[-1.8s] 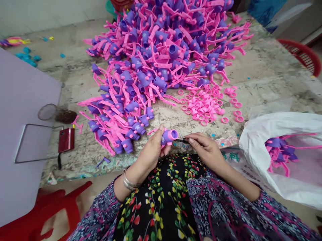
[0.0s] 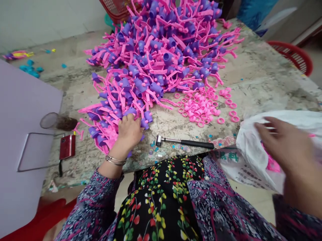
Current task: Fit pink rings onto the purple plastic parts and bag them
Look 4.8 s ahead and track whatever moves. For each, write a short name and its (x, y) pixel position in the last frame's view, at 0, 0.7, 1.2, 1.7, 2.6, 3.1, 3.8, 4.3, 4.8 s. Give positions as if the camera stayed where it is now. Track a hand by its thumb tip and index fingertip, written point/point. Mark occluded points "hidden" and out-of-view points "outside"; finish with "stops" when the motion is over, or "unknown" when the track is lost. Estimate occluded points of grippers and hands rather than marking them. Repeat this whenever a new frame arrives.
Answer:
purple part with pink lever: (144, 124) (153, 127) (154, 118) (159, 126) (174, 138) (173, 136) (164, 136) (165, 137) (166, 139)
pink ring: hidden hidden (178, 126) (175, 128) (181, 122) (182, 122) (178, 130) (175, 135) (174, 138)
left hand: (141, 127)/(139, 123) (148, 130)/(149, 129) (149, 125)/(150, 121) (154, 133)/(155, 128) (170, 139)/(169, 138) unknown

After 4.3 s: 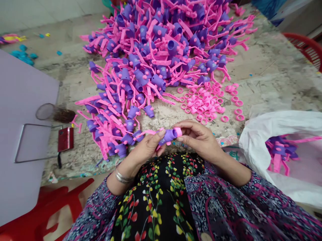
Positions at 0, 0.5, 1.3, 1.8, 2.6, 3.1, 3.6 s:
purple part with pink lever: (167, 136) (168, 138) (165, 144) (165, 146) (165, 148) (166, 145) (175, 147)
pink ring: (178, 133) (176, 136) (175, 141) (175, 145) (173, 148) (174, 145) (185, 148)
left hand: (164, 130)/(164, 152) (166, 132)/(160, 156) (162, 135)/(165, 156) (162, 137)/(160, 158) (159, 138)/(165, 154) (163, 135)/(166, 154) (174, 140)/(171, 150)
right hand: (177, 139)/(175, 129) (177, 140)/(172, 132) (174, 149)/(171, 139) (174, 150)/(171, 143) (171, 155)/(169, 146) (175, 155)/(169, 141) (182, 116)/(159, 130)

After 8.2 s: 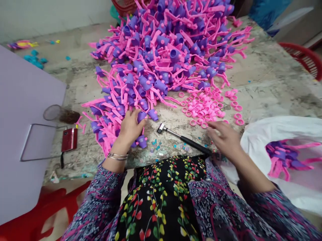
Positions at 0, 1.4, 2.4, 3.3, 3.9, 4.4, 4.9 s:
purple part with pink lever: (140, 116) (174, 130) (170, 135) (160, 133) (161, 133) (163, 136) (163, 136)
pink ring: hidden (179, 121) (173, 122) (171, 131) (172, 130) (172, 132) (171, 133)
left hand: (144, 119)/(140, 110) (176, 138)/(174, 125) (166, 126)/(176, 142) (152, 126)/(163, 142) (154, 127)/(161, 145) (158, 127)/(159, 148) (160, 127)/(157, 148)
right hand: (212, 127)/(210, 123) (186, 120)/(179, 122) (169, 128)/(172, 118) (168, 139)/(169, 128) (173, 136)/(172, 125) (172, 137)/(171, 127) (172, 138)/(171, 129)

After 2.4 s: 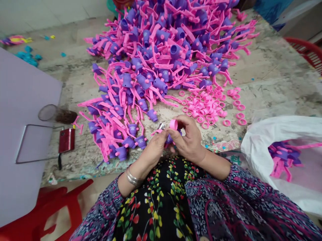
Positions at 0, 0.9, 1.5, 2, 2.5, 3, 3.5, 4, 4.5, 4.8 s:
purple part with pink lever: (170, 137) (160, 135) (160, 135) (162, 138) (163, 138) (164, 137) (163, 137) (161, 137) stops
pink ring: (174, 125) (172, 134) (172, 133) (172, 134) (172, 135) (171, 135) (169, 137) stops
left hand: (166, 127)/(176, 144) (151, 128)/(163, 144) (153, 128)/(161, 147) (157, 129)/(159, 150) (160, 129)/(156, 150) (159, 129)/(155, 147) (159, 130)/(155, 146) (155, 129)/(157, 145) stops
right hand: (169, 130)/(172, 120) (168, 142)/(169, 130) (173, 139)/(172, 127) (173, 140)/(172, 129) (172, 141)/(171, 130) (171, 141)/(170, 131) (169, 141)/(167, 134) (166, 141)/(162, 132) (165, 143)/(164, 135) (164, 141)/(165, 135)

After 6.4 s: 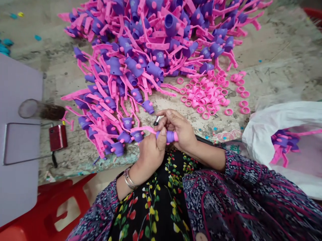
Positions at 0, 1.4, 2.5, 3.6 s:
purple part with pink lever: (168, 137) (165, 135) (159, 134) (168, 144)
pink ring: (176, 137) (172, 135) (169, 134) (177, 144)
left hand: (163, 130)/(161, 145) (158, 128)/(159, 144) (161, 129)/(165, 130) (170, 137)/(172, 137)
right hand: (167, 111)/(158, 115) (179, 102)/(163, 113) (168, 141)/(162, 133) (164, 123)/(160, 123)

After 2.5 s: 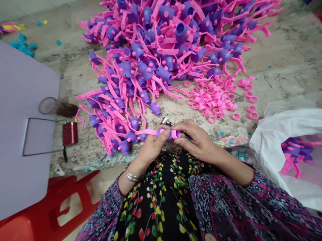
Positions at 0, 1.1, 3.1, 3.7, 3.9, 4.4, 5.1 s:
purple part with pink lever: (166, 135) (174, 145) hidden hidden hidden hidden hidden
pink ring: (176, 135) (183, 146) hidden hidden hidden hidden hidden
purple part with pink lever: (143, 137) (143, 137) (143, 135) (152, 132) (150, 124) (148, 120) (173, 135)
pink ring: hidden hidden hidden hidden (189, 114) (191, 124) (185, 135)
left hand: (168, 129)/(172, 131) (177, 138)/(178, 138) (133, 143)/(148, 133) (147, 136)/(151, 123) (152, 131)/(153, 118) (153, 123)/(152, 119) (176, 146)/(172, 131)
right hand: (176, 141)/(170, 133) (171, 124)/(167, 124) (255, 119)/(250, 115) (193, 109)/(194, 110) (188, 115)/(188, 114) (195, 125)/(187, 120) (185, 138)/(182, 129)

